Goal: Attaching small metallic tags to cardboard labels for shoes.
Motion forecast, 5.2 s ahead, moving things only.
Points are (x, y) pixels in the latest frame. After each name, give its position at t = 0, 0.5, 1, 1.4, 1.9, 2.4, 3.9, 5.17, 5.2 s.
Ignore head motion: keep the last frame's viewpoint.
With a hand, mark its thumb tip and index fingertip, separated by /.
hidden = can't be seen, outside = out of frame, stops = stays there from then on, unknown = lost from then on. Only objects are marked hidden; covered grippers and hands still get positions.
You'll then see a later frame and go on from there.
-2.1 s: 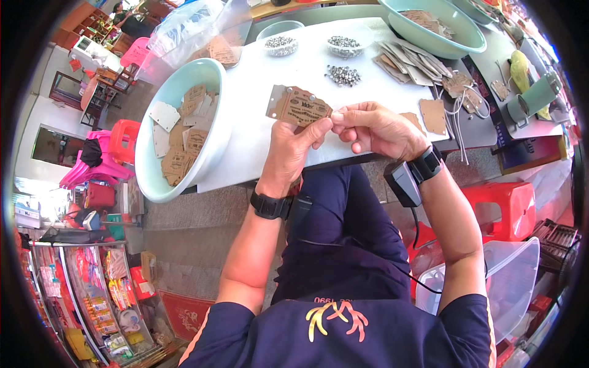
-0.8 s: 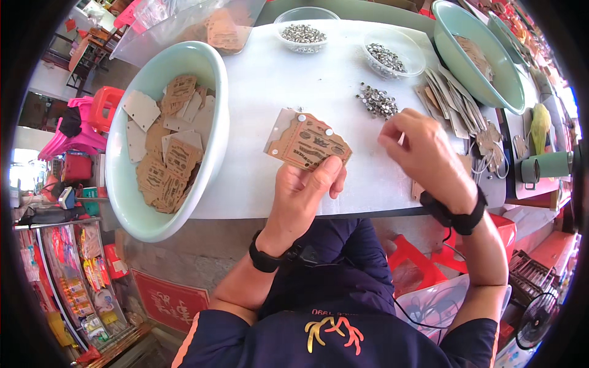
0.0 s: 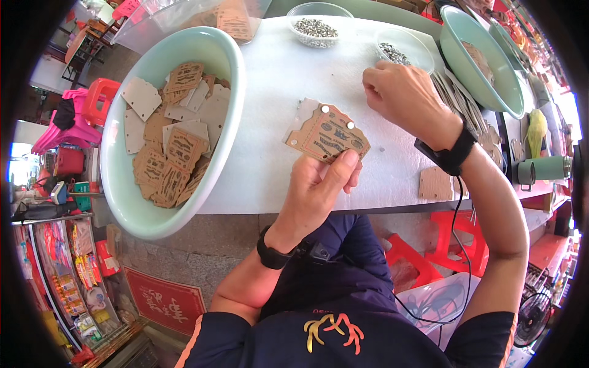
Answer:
brown printed label with riveted white backing: (327, 132) (318, 128) (325, 130) (329, 132) (330, 134) (333, 138) (334, 138) (338, 145) (338, 145)
left hand: (350, 156)/(356, 150) (344, 151)/(354, 147) (351, 151)/(359, 147) (355, 153)/(364, 153) (358, 154)/(363, 155) (359, 154)/(363, 152) (358, 159)/(362, 153) (360, 163)/(365, 157) (360, 163)/(366, 156)
right hand: (377, 88)/(381, 88) (377, 149)/(371, 152) (376, 150)/(364, 156) (375, 160)/(368, 165) (372, 160)/(368, 161) (370, 156)/(367, 157) (372, 156)/(366, 147) (373, 162)/(371, 161) (373, 162)/(371, 160)

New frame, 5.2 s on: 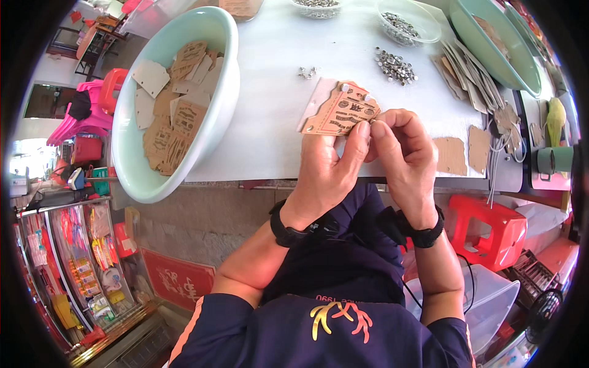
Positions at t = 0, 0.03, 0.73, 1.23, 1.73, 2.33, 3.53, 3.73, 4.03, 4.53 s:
brown printed label with riveted white backing: (339, 109) (339, 109) (341, 110) (342, 111) (332, 99) (339, 105) (367, 73) (372, 75) (371, 74) (358, 80)
left hand: (361, 126)/(369, 122) (362, 127)/(369, 121) (366, 128)/(373, 116) (365, 136)/(370, 119) (359, 124)/(365, 110) (369, 122)/(371, 106) (389, 88)/(393, 86) (391, 91)/(398, 90) (396, 101)/(399, 96) (391, 114)/(388, 103)
right hand: (376, 126)/(375, 125) (376, 126)/(375, 125) (379, 127)/(376, 116) (378, 133)/(373, 132) (372, 121)/(366, 127) (379, 116)/(373, 114) (420, 86)/(406, 86) (416, 92)/(401, 95) (412, 94)/(397, 97) (404, 117)/(391, 117)

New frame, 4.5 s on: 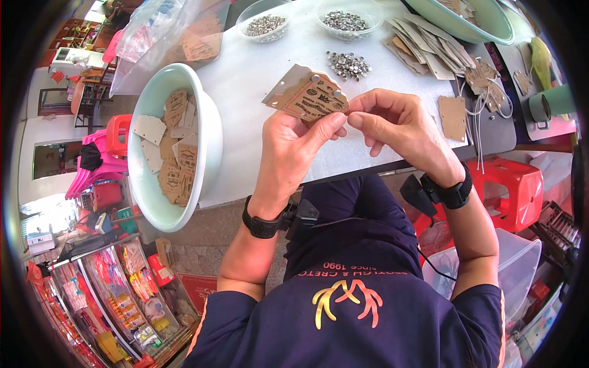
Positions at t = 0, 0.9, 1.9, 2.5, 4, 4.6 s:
brown printed label with riveted white backing: (306, 96) (309, 114) (311, 107) (488, 90) (498, 130) (492, 125)
left hand: (341, 117)/(340, 106) (340, 135)/(340, 121) (345, 127)/(349, 118) (501, 126)/(497, 128) (497, 160)/(499, 157) (491, 150)/(493, 148)
right hand: (355, 116)/(348, 117) (351, 134)/(357, 122) (355, 127)/(352, 127) (510, 126)/(498, 118) (501, 155)/(496, 146) (495, 146)/(492, 140)

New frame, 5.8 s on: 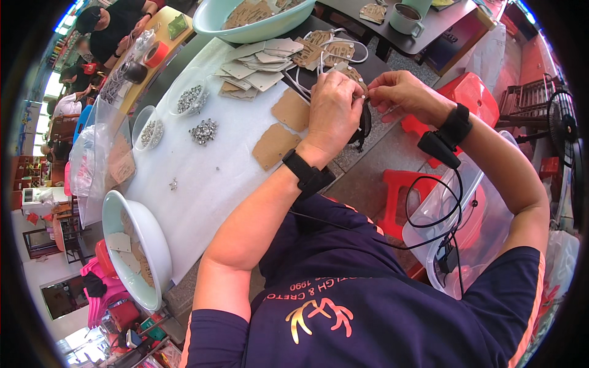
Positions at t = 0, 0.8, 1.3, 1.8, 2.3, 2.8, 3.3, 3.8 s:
right hand: (370, 92)/(369, 95) (368, 92)/(373, 99) (367, 93)/(374, 100) (370, 96)/(373, 100) (370, 97)/(370, 100) (371, 97)/(368, 99) (377, 94)/(378, 103) (377, 87)/(370, 95)

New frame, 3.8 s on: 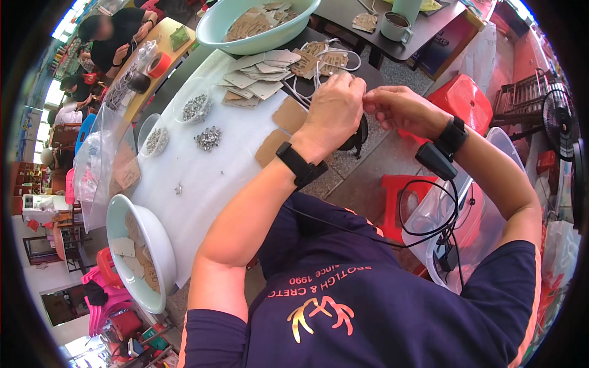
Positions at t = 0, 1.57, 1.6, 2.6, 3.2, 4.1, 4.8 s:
brown printed label with riveted white backing: hidden (242, 148) (242, 148) (242, 158) (239, 121) (254, 61) hidden
left hand: (359, 100)/(358, 93) (217, 162)/(220, 158) (217, 162)/(221, 159) (226, 182)/(218, 176) (212, 191)/(199, 181) (205, 207)/(204, 203) (204, 206)/(205, 200)
right hand: (370, 92)/(364, 100) (264, 129)/(265, 140) (263, 129)/(265, 140) (259, 130)/(243, 136) (257, 103)/(247, 100) (268, 59)/(268, 52) (261, 61)/(263, 57)

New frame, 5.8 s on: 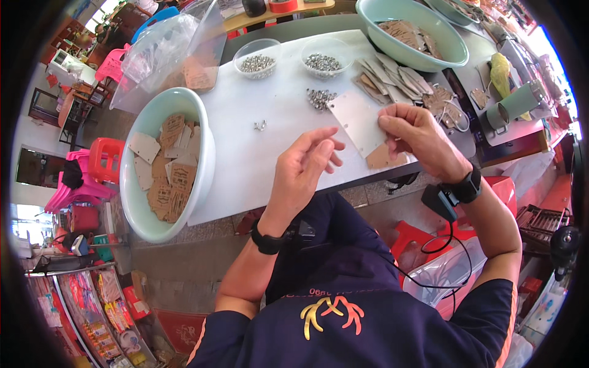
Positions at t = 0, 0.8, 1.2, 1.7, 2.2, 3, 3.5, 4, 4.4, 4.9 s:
white backing card with holes: (360, 121) (300, 147) (321, 158) (324, 157) (312, 154) (305, 146) (305, 143) (308, 137) (308, 138) (316, 157)
brown printed cardboard label: (410, 138) (411, 142) (422, 118) (352, 146) (334, 152) (366, 114) (327, 144) (322, 146) (319, 150) (318, 154)
left hand: (330, 144)/(337, 136) (291, 153)/(295, 148) (312, 161)/(312, 152) (310, 162)/(315, 153) (310, 163)/(313, 159) (292, 150)/(313, 142) (302, 153)/(317, 139) (308, 153)/(322, 138) (306, 154)/(321, 139) (306, 159)/(320, 147)
right hand: (383, 119)/(377, 125) (419, 158)/(414, 135) (440, 130)/(437, 119) (378, 149)/(372, 154) (354, 157)/(348, 164) (385, 127)/(374, 124) (352, 150)/(348, 145) (346, 154)/(345, 143) (345, 158)/(344, 138) (349, 167)/(349, 156)

